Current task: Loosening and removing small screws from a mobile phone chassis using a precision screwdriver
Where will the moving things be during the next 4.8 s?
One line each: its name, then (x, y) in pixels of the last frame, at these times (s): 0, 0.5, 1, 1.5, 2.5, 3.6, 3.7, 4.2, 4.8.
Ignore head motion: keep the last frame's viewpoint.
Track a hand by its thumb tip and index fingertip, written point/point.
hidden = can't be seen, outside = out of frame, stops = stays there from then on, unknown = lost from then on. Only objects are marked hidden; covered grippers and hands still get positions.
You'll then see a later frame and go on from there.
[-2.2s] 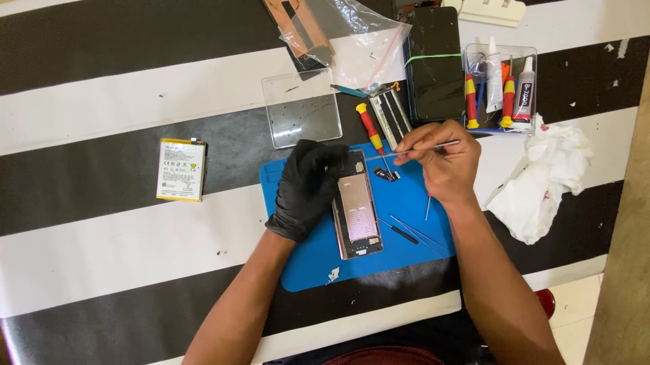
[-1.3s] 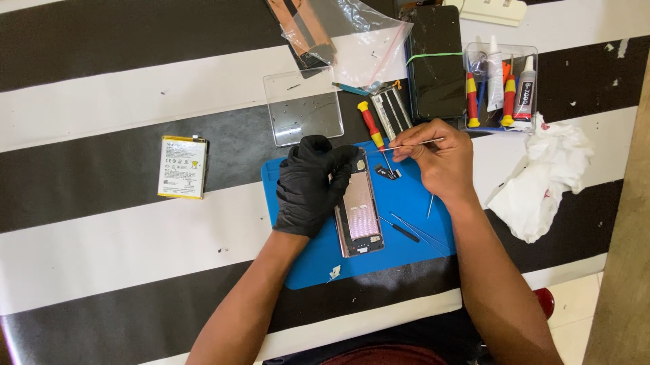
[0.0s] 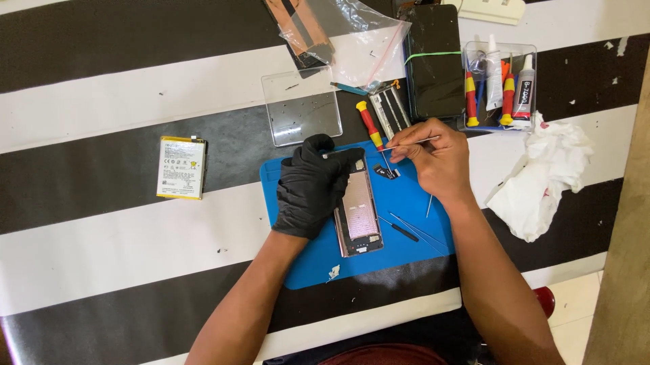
metal tweezers: (408, 144) (414, 138) (441, 134) (423, 160) stops
red and yellow precision screwdriver: (430, 204) (430, 204) (430, 204) (430, 204) (414, 119) (383, 132) (380, 139) (399, 139) (407, 130)
left hand: (347, 171)/(346, 143) (357, 166)/(343, 141) (351, 170)/(344, 148) (361, 170)/(337, 141) (346, 170)/(343, 148) (345, 173)/(345, 154) (348, 174)/(342, 152) (347, 162)/(342, 135) (346, 167)/(348, 146)
right hand: (396, 141)/(401, 145) (399, 137)/(404, 139) (435, 134)/(468, 95) (416, 163)/(437, 139) (405, 132)/(439, 99) (384, 141)/(400, 116) (380, 147)/(396, 123) (380, 135)/(405, 120) (383, 138)/(408, 116)

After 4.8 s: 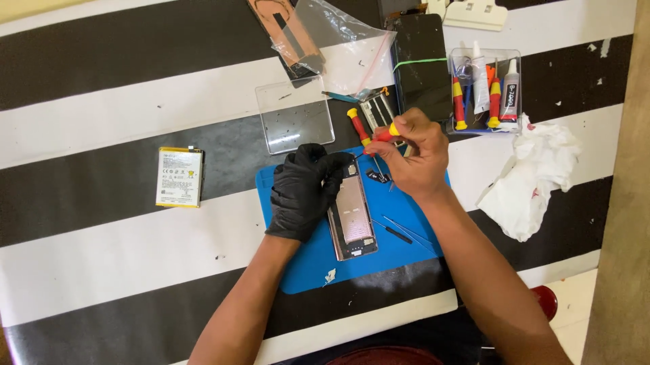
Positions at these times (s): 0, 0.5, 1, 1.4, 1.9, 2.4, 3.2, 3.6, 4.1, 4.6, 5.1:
red and yellow precision screwdriver: (382, 137) (373, 134) (373, 137) (374, 143) (372, 143) (379, 138) (418, 121) (445, 119) (430, 137) (421, 141) (414, 148)
left hand: (339, 173)/(340, 152) (345, 164)/(326, 136) (346, 169)/(321, 139) (356, 181)/(338, 148) (351, 171)/(327, 143) (350, 173)/(338, 146) (345, 178)/(343, 156) (331, 189)/(340, 165) (328, 192)/(336, 160) (340, 194)/(339, 155) (336, 193)/(340, 154)
right hand: (372, 144)/(394, 122) (362, 144)/(382, 120) (364, 146)/(383, 119) (366, 148)/(377, 125) (361, 146)/(377, 122) (366, 142)/(382, 121) (417, 119)/(451, 96) (445, 109)/(484, 89) (428, 136)/(460, 112) (419, 136)/(448, 112) (410, 146)/(435, 113)

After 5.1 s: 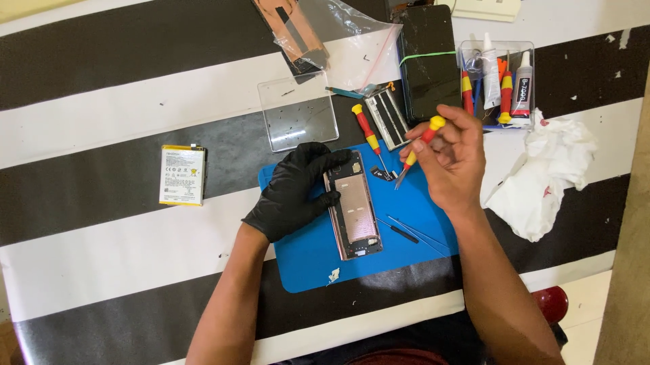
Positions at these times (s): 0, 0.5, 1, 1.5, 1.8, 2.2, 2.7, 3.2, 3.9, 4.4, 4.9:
red and yellow precision screwdriver: (419, 146) (375, 158) stops
left hand: (339, 192)/(343, 151) (325, 178)/(339, 153) (325, 174)/(337, 155) (331, 174)/(341, 150) (327, 179)/(337, 154) (332, 182)/(337, 153) (336, 178)/(334, 149) (324, 178)/(337, 153) (340, 188)/(333, 146) (345, 190)/(330, 142) (335, 190)/(331, 148)
right hand: (416, 143)/(442, 109) (359, 183)/(355, 179) (335, 208)/(333, 202) (337, 205)/(335, 196) (342, 204)/(339, 196) (342, 205)/(339, 200) (340, 212)/(340, 203) (343, 206)/(343, 195) (344, 188)/(336, 184) (344, 182)/(334, 182) (346, 188)/(335, 191)

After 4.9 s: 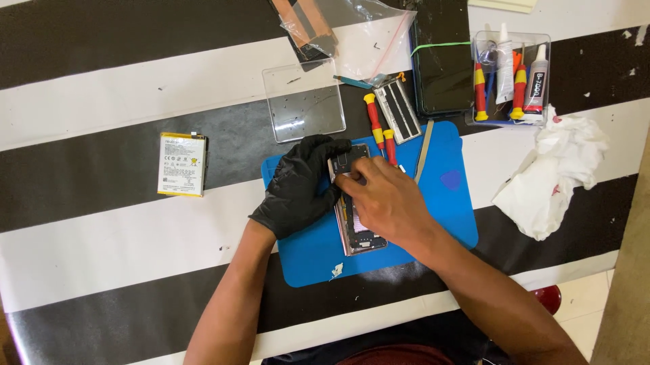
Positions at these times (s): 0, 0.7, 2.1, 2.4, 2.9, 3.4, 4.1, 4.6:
right hand: (354, 183)/(342, 185) (358, 180)/(344, 182) (343, 187)/(342, 184) (342, 193)/(343, 191) (343, 189)/(344, 189) (343, 190)/(343, 185) (344, 186)/(344, 186) (344, 185)/(345, 185)

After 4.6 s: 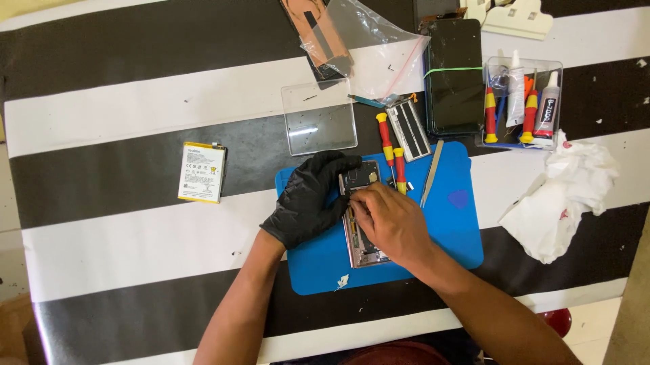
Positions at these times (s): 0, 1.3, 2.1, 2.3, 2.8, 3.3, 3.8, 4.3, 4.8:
left hand: (354, 198)/(352, 155) (335, 189)/(350, 162) (343, 185)/(351, 156) (339, 185)/(351, 158) stops
right hand: (353, 200)/(354, 200) (350, 211)/(355, 216) (349, 206)/(347, 206) (352, 205)/(348, 204) (354, 206)/(354, 202) (367, 201)/(364, 195) (362, 202)/(363, 199) (362, 198)/(367, 199) (377, 196)/(369, 185)

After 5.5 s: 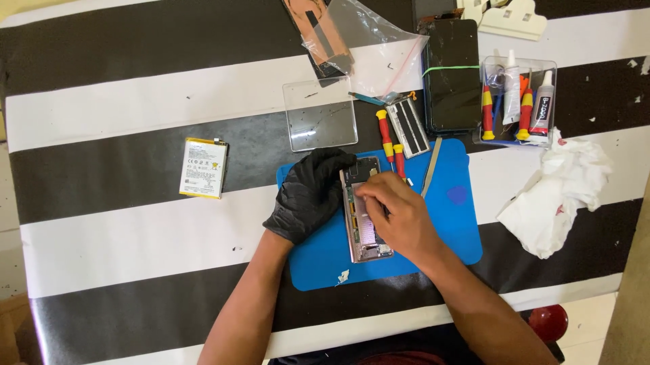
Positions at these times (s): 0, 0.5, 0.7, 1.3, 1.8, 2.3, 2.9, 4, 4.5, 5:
left hand: (341, 183)/(353, 155) (341, 183)/(352, 154) (344, 181)/(351, 152) (348, 179)/(351, 150) (346, 179)/(349, 146) (352, 183)/(347, 145) (365, 189)/(348, 145) (364, 192)/(349, 151) (361, 181)/(347, 148) (351, 182)/(351, 150)
right hand: (369, 191)/(356, 190) (361, 198)/(358, 200) (357, 196)/(354, 200) (353, 196)/(349, 200) (352, 194)/(349, 199) (355, 196)/(348, 199) (352, 197)/(353, 202) (357, 191)/(354, 189) stops

